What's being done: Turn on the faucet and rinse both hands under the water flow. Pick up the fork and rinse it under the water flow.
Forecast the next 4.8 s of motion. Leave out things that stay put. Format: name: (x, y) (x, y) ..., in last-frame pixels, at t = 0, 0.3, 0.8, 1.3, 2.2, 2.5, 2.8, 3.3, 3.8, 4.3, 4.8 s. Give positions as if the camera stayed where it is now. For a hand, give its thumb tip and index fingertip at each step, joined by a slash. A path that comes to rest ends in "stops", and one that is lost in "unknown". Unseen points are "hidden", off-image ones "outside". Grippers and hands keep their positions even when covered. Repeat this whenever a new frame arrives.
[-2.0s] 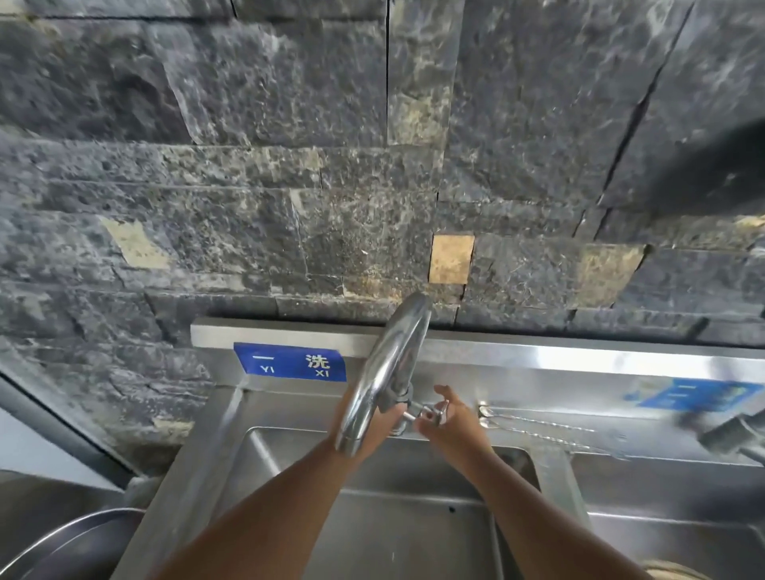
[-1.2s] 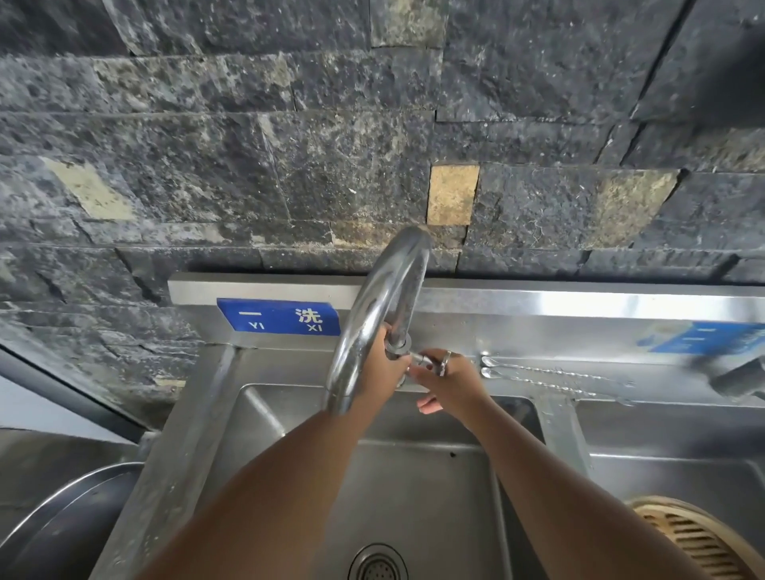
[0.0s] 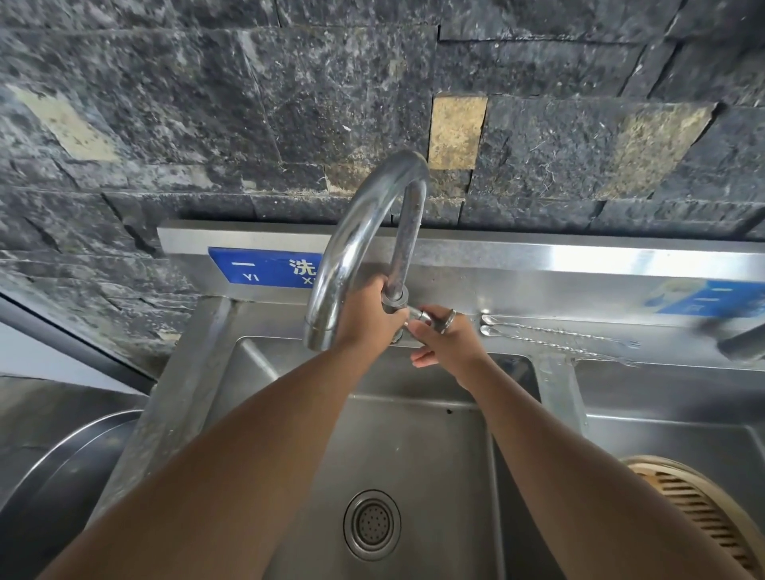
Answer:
long twisted bar spoon with fork end: (556, 346) (556, 346) (556, 346) (556, 346) (556, 346) (556, 346) (556, 346) (549, 343) (552, 350) (454, 420) (297, 488)
left hand: (408, 312)/(400, 293) (407, 311)/(399, 293) (405, 313)/(399, 295) (407, 312)/(398, 293) (425, 381)/(415, 362) (458, 389)/(447, 373) (479, 368)/(473, 354) (453, 375)/(468, 336) (458, 379)/(469, 334) (444, 426)/(443, 412) (310, 492)/(315, 503)
right hand: (409, 324)/(411, 314) (410, 323)/(410, 313) (408, 323)/(410, 313) (408, 323)/(409, 315) (470, 386)/(470, 373) (511, 393)/(509, 370) (548, 375)/(539, 360) (560, 346)/(549, 338) (545, 353)/(546, 344) (480, 435)/(475, 422) (322, 499)/(330, 494)

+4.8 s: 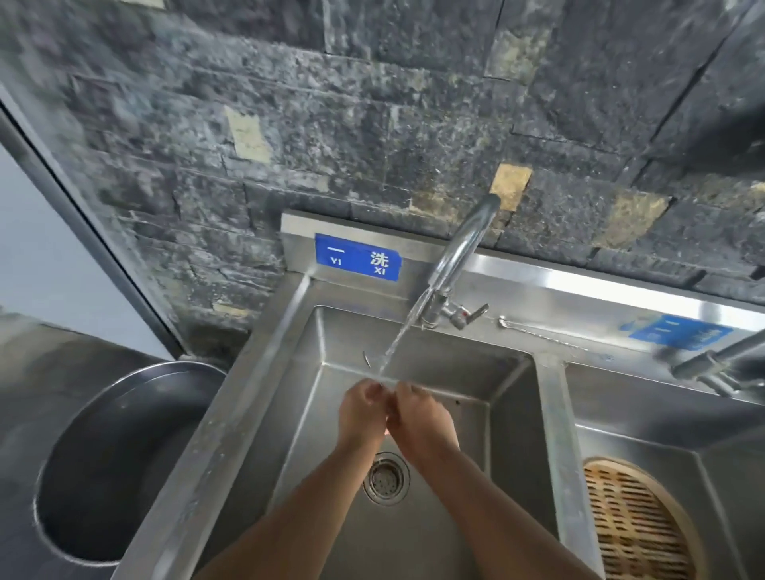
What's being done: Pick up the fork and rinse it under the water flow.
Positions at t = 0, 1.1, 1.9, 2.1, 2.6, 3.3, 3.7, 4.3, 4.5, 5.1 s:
long twisted bar spoon with fork end: (378, 395) (350, 445) (358, 448) (356, 447) (360, 451) (355, 457) (360, 436) (378, 385) (382, 372) (393, 348)
left hand: (385, 400)/(391, 404) (373, 408)/(381, 412) (379, 407)/(387, 412) (369, 404)/(382, 412) (376, 406)/(379, 411) (375, 405)/(379, 414) (381, 382)/(388, 401) (379, 368)/(387, 384) (380, 369)/(384, 387) (373, 386)/(380, 405)
right hand: (393, 405)/(397, 404) (375, 385)/(369, 373) (378, 383)/(373, 370) (381, 367)/(370, 368) (368, 379)/(370, 362) (370, 388)/(371, 369) (386, 374)/(372, 378) (396, 334)/(385, 339) (405, 319)/(396, 320) (429, 284)/(418, 284)

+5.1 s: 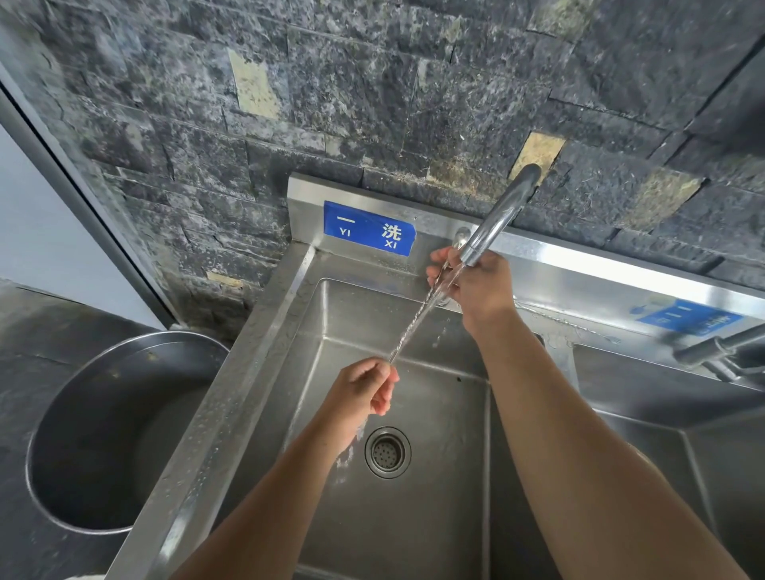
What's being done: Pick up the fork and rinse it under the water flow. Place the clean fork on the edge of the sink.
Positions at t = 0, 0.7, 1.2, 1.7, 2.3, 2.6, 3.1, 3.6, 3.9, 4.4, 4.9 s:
long twisted bar spoon with fork end: (412, 326) (395, 360) (386, 376) (381, 376) (485, 415) (559, 418) (579, 404) (578, 392) (578, 392) (577, 404) (577, 404)
left hand: (389, 365)/(397, 384) (395, 380)/(397, 386) (379, 393)/(390, 401) (370, 401)/(374, 407) (477, 431)/(484, 435) (558, 431)/(559, 434) (577, 423)/(577, 428) (583, 411)/(571, 412) (584, 411)/(572, 414) (574, 385)/(561, 390) (532, 347)/(527, 311)
right hand: (453, 261)/(440, 260) (406, 323)/(396, 324) (382, 365)/(385, 377) (396, 325)/(389, 345) (498, 358)/(492, 365) (562, 361)/(564, 362) (569, 354)/(570, 365) (569, 346)/(573, 358) (569, 346)/(573, 357) (582, 328)/(580, 331) (572, 327)/(562, 315)

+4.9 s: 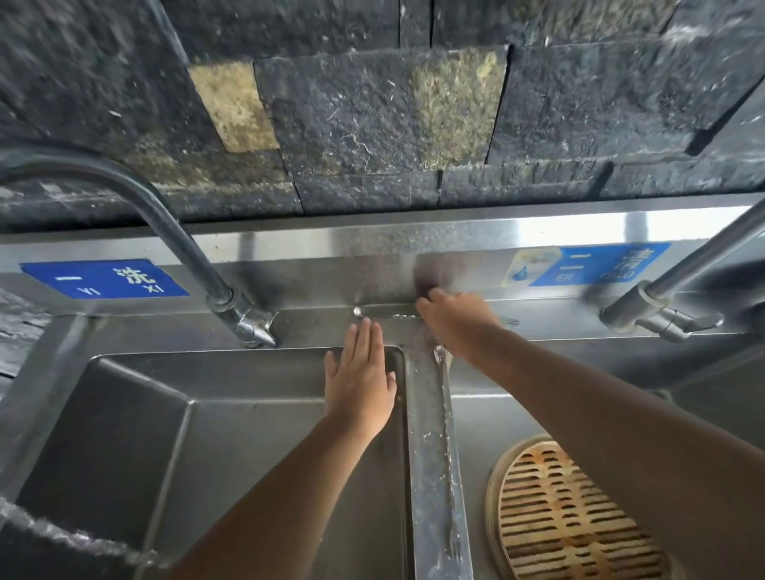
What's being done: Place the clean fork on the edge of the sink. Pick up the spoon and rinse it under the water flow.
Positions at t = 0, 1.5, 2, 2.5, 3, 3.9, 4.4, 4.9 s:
long twisted bar spoon with fork end: (433, 317) outside outside outside outside outside outside (14, 578)
left hand: (390, 368)/(373, 321) (63, 558)/(74, 557) outside outside outside (42, 578)/outside (31, 506)/(42, 531) (14, 477)/(13, 514)
right hand: (445, 321)/(430, 308) (92, 510)/(108, 495) (44, 516)/(40, 514) (52, 495)/(51, 498) (87, 474)/(49, 516) (67, 488)/(24, 518) (44, 461)/(19, 472) (41, 451)/(27, 468)

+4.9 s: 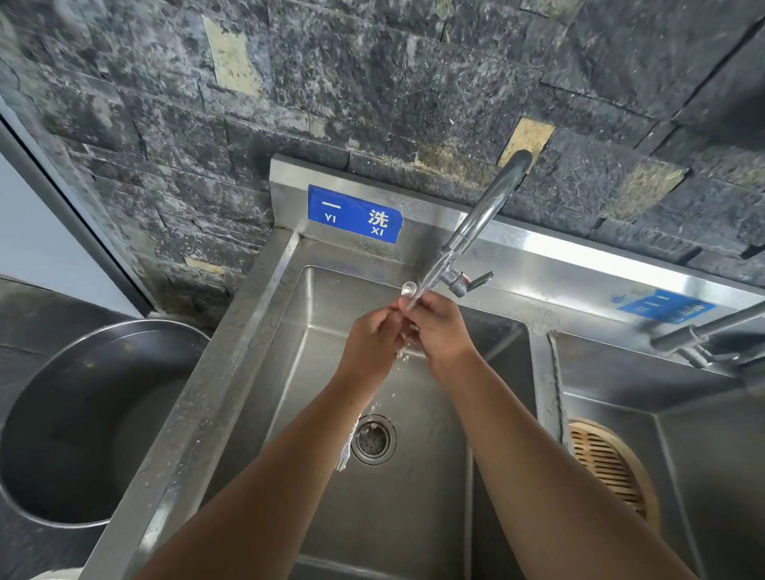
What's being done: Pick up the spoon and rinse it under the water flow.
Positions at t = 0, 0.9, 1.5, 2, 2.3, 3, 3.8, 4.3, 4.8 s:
long twisted bar spoon with fork end: (378, 371) (406, 305) (412, 300) (404, 296) (409, 288) (384, 348) (361, 412) (375, 374) (474, 345)
left hand: (395, 314)/(410, 331) (394, 316)/(402, 337) (398, 328)/(407, 349) (377, 356)/(389, 370) (385, 357)/(394, 334) (363, 401)/(369, 403) (341, 474)/(341, 480) (365, 423)/(365, 429) (461, 398)/(461, 404)
right hand: (399, 305)/(395, 312) (436, 241)/(434, 246) (448, 232)/(440, 234) (432, 214)/(428, 227) (432, 209)/(426, 222) (405, 273)/(400, 284) (379, 346)/(373, 355) (391, 322)/(382, 319) (491, 293)/(485, 285)

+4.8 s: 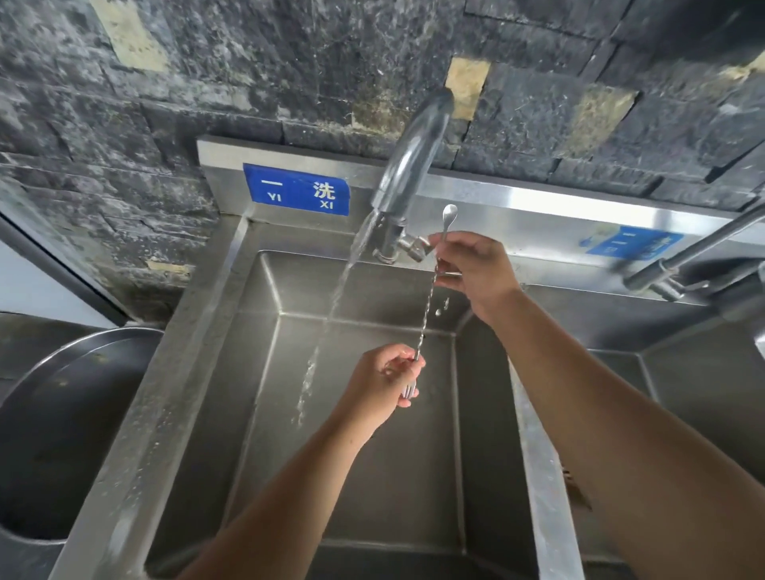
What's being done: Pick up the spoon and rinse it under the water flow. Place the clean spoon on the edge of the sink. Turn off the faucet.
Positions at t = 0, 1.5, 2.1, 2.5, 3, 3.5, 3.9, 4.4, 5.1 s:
long twisted bar spoon with fork end: (428, 307) (505, 334) (506, 335) (506, 335) (506, 335) (506, 328) stops
left hand: (418, 363)/(419, 369) (519, 374)/(515, 374) (521, 375)/(519, 377) (518, 374)/(514, 376) (519, 373)/(513, 376) (472, 346)/(466, 346) (414, 286)/(403, 270) (403, 238)/(380, 203) (407, 230)/(404, 219)
right hand: (437, 251)/(430, 243) (502, 283)/(503, 280) (501, 282)/(501, 278) (501, 283)/(502, 276) (501, 282)/(503, 275) (502, 265)/(501, 259) (449, 248)/(460, 229) (413, 251)/(433, 236) (413, 253)/(418, 241)

